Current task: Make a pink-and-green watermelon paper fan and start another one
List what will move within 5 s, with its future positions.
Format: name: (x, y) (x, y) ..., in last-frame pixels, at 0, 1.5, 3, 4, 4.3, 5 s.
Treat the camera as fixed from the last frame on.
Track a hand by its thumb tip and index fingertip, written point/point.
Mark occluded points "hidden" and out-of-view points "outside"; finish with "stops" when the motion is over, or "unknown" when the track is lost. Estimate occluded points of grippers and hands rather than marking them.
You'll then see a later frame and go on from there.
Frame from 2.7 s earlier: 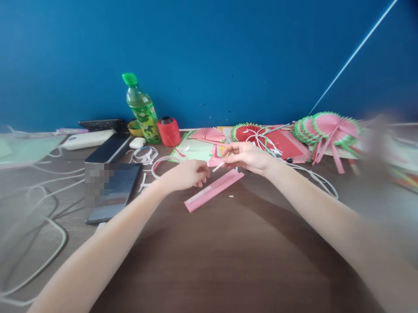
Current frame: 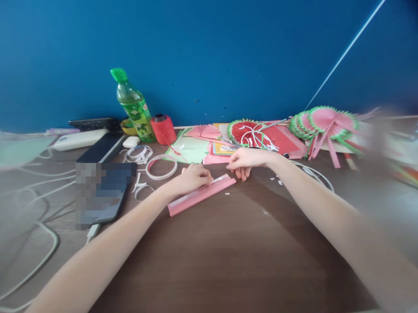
folded pink paper strip: (202, 195) (203, 194) (203, 194) (204, 191) (205, 194) (215, 188)
left hand: (213, 180)/(210, 188) (212, 182)/(203, 188) (208, 185)/(195, 188) (201, 188)/(194, 187) (197, 193)/(196, 188) (202, 186)/(198, 190)
right hand: (225, 172)/(233, 174) (226, 177)/(235, 177) (217, 175)/(232, 174) (222, 185)/(221, 183) (217, 187)/(213, 182) (216, 183)/(218, 184)

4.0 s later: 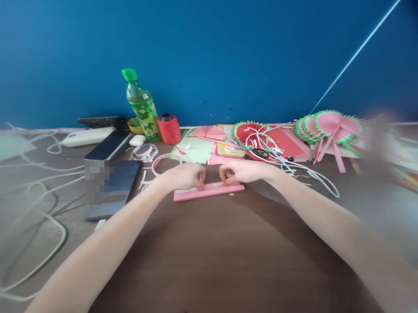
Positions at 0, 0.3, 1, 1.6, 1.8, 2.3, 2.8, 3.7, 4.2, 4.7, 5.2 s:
folded pink paper strip: (209, 190) (210, 193) (221, 187) (231, 174) (229, 170) (222, 168) stops
left hand: (206, 187)/(200, 186) (202, 191)/(201, 187) (207, 185)/(203, 189) (206, 175)/(204, 179) (207, 174)/(205, 176) (213, 168)/(211, 169) (212, 166)/(214, 169) (214, 170)/(216, 170) stops
right hand: (227, 185)/(226, 183) (222, 187)/(218, 182) (222, 183)/(223, 184) (233, 170)/(233, 172) (233, 163)/(230, 165) (215, 160)/(213, 164) (215, 161)/(216, 165) (216, 163)/(218, 168) (216, 164)/(218, 169) (218, 165)/(219, 170) (215, 166)/(215, 167)

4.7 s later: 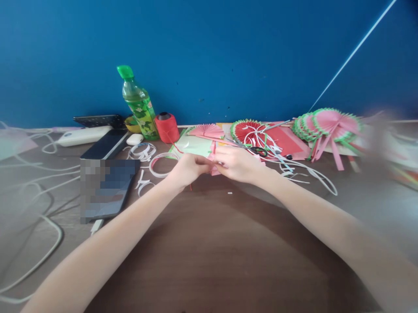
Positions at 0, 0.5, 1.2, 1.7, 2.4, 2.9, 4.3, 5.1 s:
folded pink paper strip: (218, 170) (218, 169) (218, 168) (224, 166) (214, 166) (212, 174) (206, 176) (208, 177)
white tape backing strip: hidden hidden hidden (216, 155) (244, 139) hidden hidden hidden
left hand: (214, 169)/(215, 169) (212, 168)/(215, 170) (210, 168)/(214, 171) (207, 165)/(207, 169) (186, 173)/(186, 174) (186, 178)/(187, 180) (208, 167)/(214, 170) (207, 168)/(203, 176)
right hand: (216, 163)/(217, 169) (213, 165)/(213, 166) (215, 164)/(217, 169) (221, 155)/(223, 159) (250, 131)/(248, 133) (224, 165)/(218, 166) (214, 161)/(213, 165) (217, 160)/(216, 166)

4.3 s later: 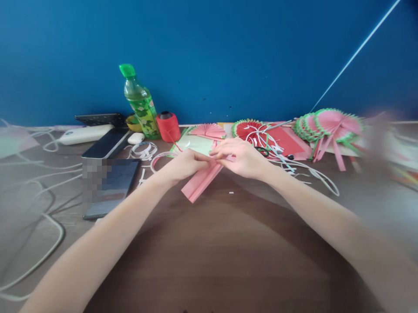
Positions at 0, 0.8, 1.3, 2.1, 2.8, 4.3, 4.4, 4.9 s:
short white tape strip: hidden hidden (228, 147) (256, 134) hidden hidden hidden hidden
left hand: (209, 167)/(215, 169) (208, 167)/(205, 175) (203, 171)/(196, 174) (202, 171)/(195, 165) (202, 166)/(203, 169) (211, 174)/(210, 176) (211, 175)/(210, 177) (210, 178)/(210, 180)
right hand: (216, 160)/(214, 164) (218, 159)/(218, 165) (234, 142)/(232, 143) (260, 131)/(258, 132) (221, 170)/(220, 171) (220, 175)/(222, 178) stops

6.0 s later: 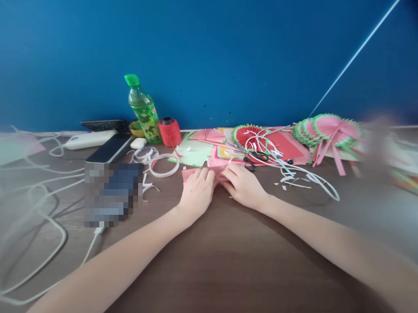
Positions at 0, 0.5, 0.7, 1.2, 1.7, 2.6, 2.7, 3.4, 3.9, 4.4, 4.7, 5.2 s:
left hand: (216, 179)/(212, 181) (215, 181)/(213, 184) (214, 181)/(212, 184) (215, 181)/(213, 184) (213, 182)/(213, 183) (211, 181)/(212, 184) (208, 180)/(211, 182) (204, 185)/(209, 185) (205, 183)/(210, 183) (208, 180)/(208, 183) stops

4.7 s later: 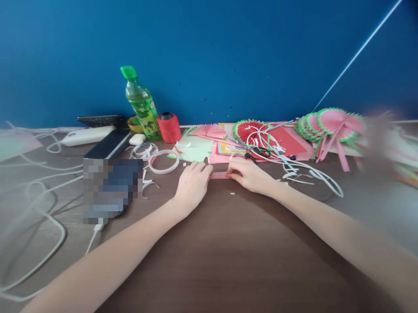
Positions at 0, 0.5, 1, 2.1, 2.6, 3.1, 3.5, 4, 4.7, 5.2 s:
folded pink paper strip: (219, 176) (220, 175) (220, 175) (221, 175) (220, 174) (220, 175) (220, 175) (221, 168) (214, 145) (213, 147)
left hand: (208, 174)/(209, 177) (207, 175)/(208, 179) (210, 175)/(207, 178) (210, 178)/(211, 180) (213, 178)/(212, 178) (215, 177)/(212, 180) (214, 173)/(210, 178) (205, 168)/(197, 179) (181, 152)/(179, 154) (174, 152)/(169, 153)
right hand: (228, 174)/(230, 179) (231, 176)/(231, 179) (231, 174)/(230, 178) (227, 177)/(229, 180) (230, 175)/(226, 178) (222, 176)/(224, 179) (228, 173)/(229, 181) (239, 165)/(243, 171) (249, 147)/(252, 155) (251, 147)/(247, 149)

